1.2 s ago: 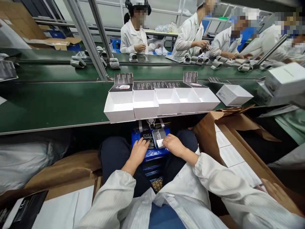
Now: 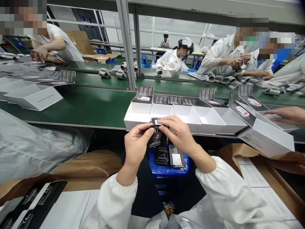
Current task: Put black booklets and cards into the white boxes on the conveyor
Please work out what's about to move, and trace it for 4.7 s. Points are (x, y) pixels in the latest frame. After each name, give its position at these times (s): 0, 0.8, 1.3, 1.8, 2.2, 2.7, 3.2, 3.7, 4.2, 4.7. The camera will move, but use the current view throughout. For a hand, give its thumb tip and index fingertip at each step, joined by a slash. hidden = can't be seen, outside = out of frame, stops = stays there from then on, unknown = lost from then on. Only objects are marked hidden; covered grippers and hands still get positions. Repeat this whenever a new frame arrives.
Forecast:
black booklet and card set: (156, 123) (140, 111) (141, 117) stops
black booklet and card set: hidden hidden hidden (177, 153) (168, 142) (142, 116) stops
black booklet and card set: hidden hidden hidden hidden hidden (176, 153) (177, 152) (162, 117) stops
black booklet and card set: hidden hidden hidden hidden hidden hidden hidden hidden (176, 153) (181, 147)
left hand: (154, 128)/(150, 124) (142, 150)/(146, 150) (157, 161)/(163, 152) (159, 160)/(165, 157) (163, 148)/(165, 141) (158, 162)/(165, 154) (165, 160)/(174, 155) (159, 159)/(167, 148) (157, 161)/(164, 156) (177, 152)/(182, 146)
right hand: (160, 127)/(155, 122) (143, 116)/(132, 114) (164, 139)/(162, 138) (181, 161)/(183, 163) (178, 146)/(168, 140) (175, 158)/(176, 154) (180, 158)/(180, 161) (189, 126)/(185, 120) (180, 161)/(180, 163) (190, 154)/(181, 148)

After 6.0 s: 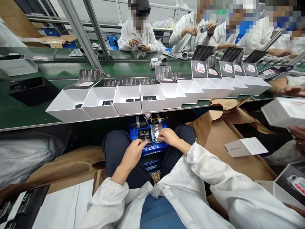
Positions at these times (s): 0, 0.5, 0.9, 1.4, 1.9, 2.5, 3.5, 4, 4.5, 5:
white box with black lid: (71, 104) (71, 104) (61, 97) hidden hidden hidden hidden hidden hidden hidden
white box with black lid: (101, 102) (101, 102) (94, 97) hidden hidden (3, 103) (3, 103) (3, 103) (3, 103) hidden
white box with black lid: (128, 99) (128, 99) (124, 99) (49, 100) (46, 100) (44, 101) (44, 101) (44, 101) (44, 101) hidden
white box with black lid: (152, 97) (152, 97) (147, 96) (65, 94) hidden hidden hidden hidden hidden hidden
white box with black lid: (173, 94) (173, 94) (171, 98) (89, 96) (78, 98) stops
white box with black lid: (192, 91) (192, 91) (192, 91) (192, 91) (192, 91) (108, 95) (100, 101) stops
white box with black lid: (207, 87) (207, 87) (207, 87) (207, 87) (207, 87) (135, 94) (126, 97) stops
white box with black lid: (222, 87) (222, 87) (222, 87) (222, 87) (222, 87) (157, 94) (153, 97) (150, 97) stops
white box with black lid: (236, 85) (236, 85) (236, 85) (236, 85) (204, 84) (177, 100) (176, 94) (171, 95) stops
white box with black lid: (248, 85) (248, 85) (248, 85) (248, 85) (248, 85) (196, 91) (193, 94) stops
black booklet and card set: (156, 132) (169, 82) (168, 99) hidden hidden hidden hidden hidden hidden hidden
black booklet and card set: hidden hidden hidden hidden hidden hidden hidden (157, 133) (147, 140) (104, 103)
left hand: (141, 146)/(148, 141) (153, 117)/(154, 105) (93, 109)/(81, 100) unknown
right hand: (158, 137)/(159, 137) (178, 95)/(172, 91) (175, 105)/(172, 106) (90, 110)/(82, 100) (200, 78)/(202, 70) (182, 106)/(187, 103) (156, 104)/(158, 100) (160, 138)/(157, 136) (149, 139)/(146, 139) (108, 114)/(107, 111)

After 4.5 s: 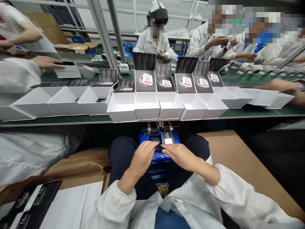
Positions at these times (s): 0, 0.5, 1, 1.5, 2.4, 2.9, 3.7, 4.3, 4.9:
white box with black lid: (171, 105) (171, 105) (171, 105) (171, 105) (171, 105) (171, 105) (171, 105) (165, 104) (163, 104)
black booklet and card set: (160, 147) (121, 107) stops
black booklet and card set: hidden hidden (167, 138) (151, 131) (142, 105) stops
black booklet and card set: hidden hidden hidden hidden (167, 138) (162, 99) (169, 104) stops
black booklet and card set: hidden hidden hidden hidden hidden hidden (165, 138) (187, 107) (187, 107)
left hand: (152, 148)/(158, 142) (138, 149)/(143, 144) (152, 149)/(158, 144) (145, 137)/(148, 129) (149, 149)/(156, 144) (151, 131)/(154, 124) (153, 148)/(159, 145) (167, 110)/(166, 106) (152, 154)/(158, 149)
right hand: (164, 148)/(159, 146) (127, 119)/(125, 115) (172, 145)/(171, 145) (157, 134)/(151, 131) (170, 145)/(172, 145) (173, 107)/(167, 105) (167, 144)/(167, 145) (194, 114)/(190, 110) (170, 144)/(170, 146)

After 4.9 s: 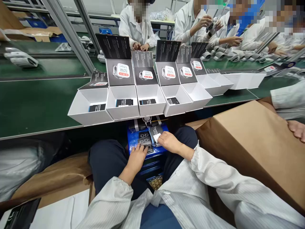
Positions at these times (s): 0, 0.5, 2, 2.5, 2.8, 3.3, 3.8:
black booklet and card set: (156, 134) (167, 132) (191, 97) stops
left hand: (142, 153)/(148, 146) (160, 140)/(166, 139) (140, 156)/(147, 146) (176, 135)/(179, 131) unknown
right hand: (159, 141)/(160, 142) (170, 140)/(165, 137) (159, 143)/(157, 139) unknown

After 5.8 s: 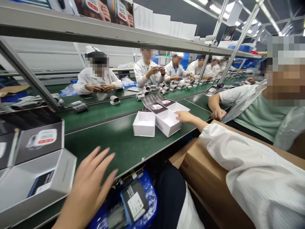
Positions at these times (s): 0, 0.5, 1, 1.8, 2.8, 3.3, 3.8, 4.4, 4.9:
white box with black lid: (144, 123) (66, 179) (60, 181) (72, 182) stops
white box with black lid: (168, 121) (121, 164) (106, 163) (110, 166) stops
white box with black lid: (179, 110) (149, 138) (140, 140) (143, 144) stops
black booklet and card set: hidden hidden (126, 228) (130, 218) hidden hidden (80, 177) stops
left hand: (119, 167)/(120, 147) (102, 181)/(109, 156) (91, 194)/(98, 175) outside unknown
right hand: (178, 118)/(173, 115) (128, 166)/(129, 154) (125, 172)/(124, 158) (136, 221)/(140, 221) unknown

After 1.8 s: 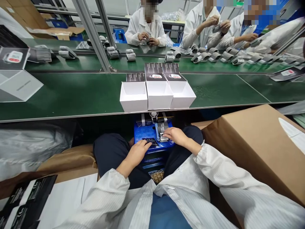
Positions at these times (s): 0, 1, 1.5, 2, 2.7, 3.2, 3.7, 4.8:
black booklet and card set: (162, 131) hidden hidden (136, 98) stops
stack of black booklets: (17, 216) outside outside (69, 219) (149, 172) (118, 148) (146, 135) (148, 141)
white paper band: hidden outside outside (90, 217) (150, 191) (117, 161) hidden hidden
left hand: (145, 148)/(151, 144) outside outside (68, 221)/(84, 201) (140, 174)/(140, 167) (108, 145)/(112, 142) unknown

